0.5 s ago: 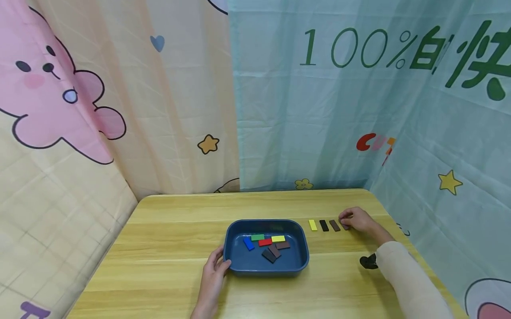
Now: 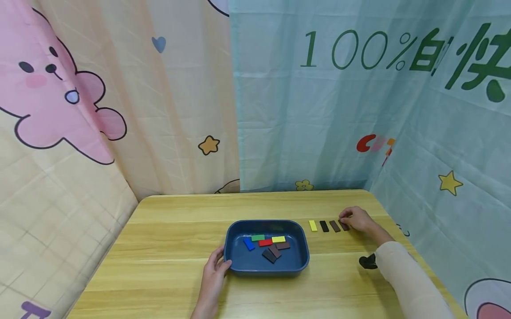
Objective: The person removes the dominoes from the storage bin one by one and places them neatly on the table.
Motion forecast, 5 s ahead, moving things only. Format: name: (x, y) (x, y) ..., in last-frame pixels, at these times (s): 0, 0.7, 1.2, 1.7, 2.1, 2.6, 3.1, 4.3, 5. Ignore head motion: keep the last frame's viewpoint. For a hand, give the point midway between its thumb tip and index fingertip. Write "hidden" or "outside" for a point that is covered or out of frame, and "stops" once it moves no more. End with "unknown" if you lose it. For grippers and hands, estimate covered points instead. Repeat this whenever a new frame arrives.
right hand: (340, 220) (329, 213) (312, 213) (299, 214) (287, 218) (274, 226) (259, 235) (242, 245) (245, 251)

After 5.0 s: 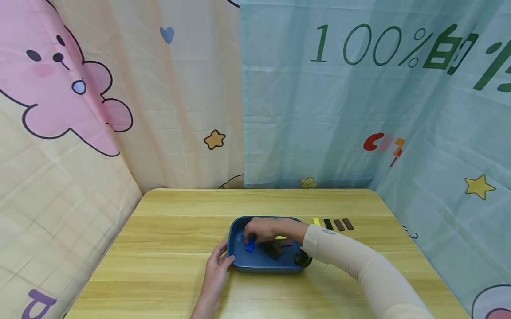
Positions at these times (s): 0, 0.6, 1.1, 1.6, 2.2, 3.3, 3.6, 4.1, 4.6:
blue domino: (251, 245) (249, 241) (255, 229) (261, 226) (276, 223) (315, 227) (321, 236) (323, 241) (323, 243)
right hand: (248, 248) (249, 243) (255, 232) (262, 230) (275, 226) (315, 230) (322, 238) (323, 245) (325, 247)

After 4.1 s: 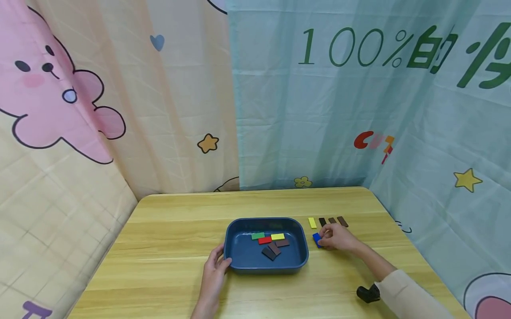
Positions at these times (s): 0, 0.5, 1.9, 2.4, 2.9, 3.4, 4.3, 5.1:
right hand: (318, 243) (320, 245) (278, 226) (266, 232) (256, 238) (252, 241) (251, 246) (258, 239)

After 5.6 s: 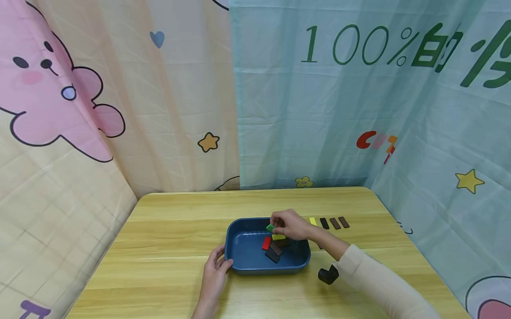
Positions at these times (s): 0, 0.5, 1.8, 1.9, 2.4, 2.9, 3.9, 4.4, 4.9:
green domino: (271, 228) (284, 221) (317, 223) (321, 225) (331, 236) stops
right hand: (270, 231) (283, 225) (317, 227) (320, 228) (330, 238) (330, 239) (312, 226) (293, 224) (274, 231)

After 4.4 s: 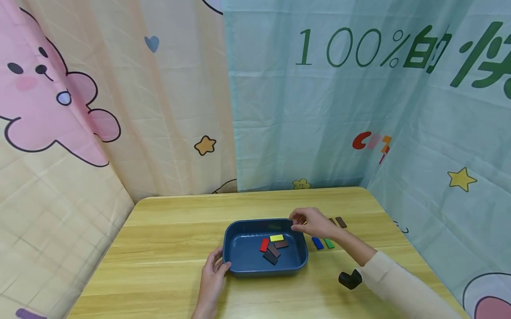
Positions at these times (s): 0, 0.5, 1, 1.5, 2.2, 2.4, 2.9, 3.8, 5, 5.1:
red domino: (264, 245) (264, 245) (264, 245) (264, 247) (260, 244) (259, 242) (259, 235) (276, 229) (316, 230) (319, 232)
right hand: (289, 226) (270, 234) (262, 238) (259, 248) (256, 248) (256, 247) (255, 240) (272, 233) (312, 232) (315, 232)

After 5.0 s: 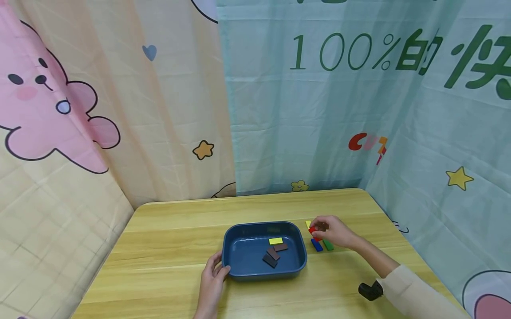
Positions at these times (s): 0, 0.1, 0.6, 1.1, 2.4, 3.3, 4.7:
red domino: (314, 232) (317, 233) (333, 239) (341, 243) (341, 245) (341, 245) hidden
right hand: (310, 233) (313, 234) (328, 238) (336, 242) (333, 238) (305, 228) (263, 244)

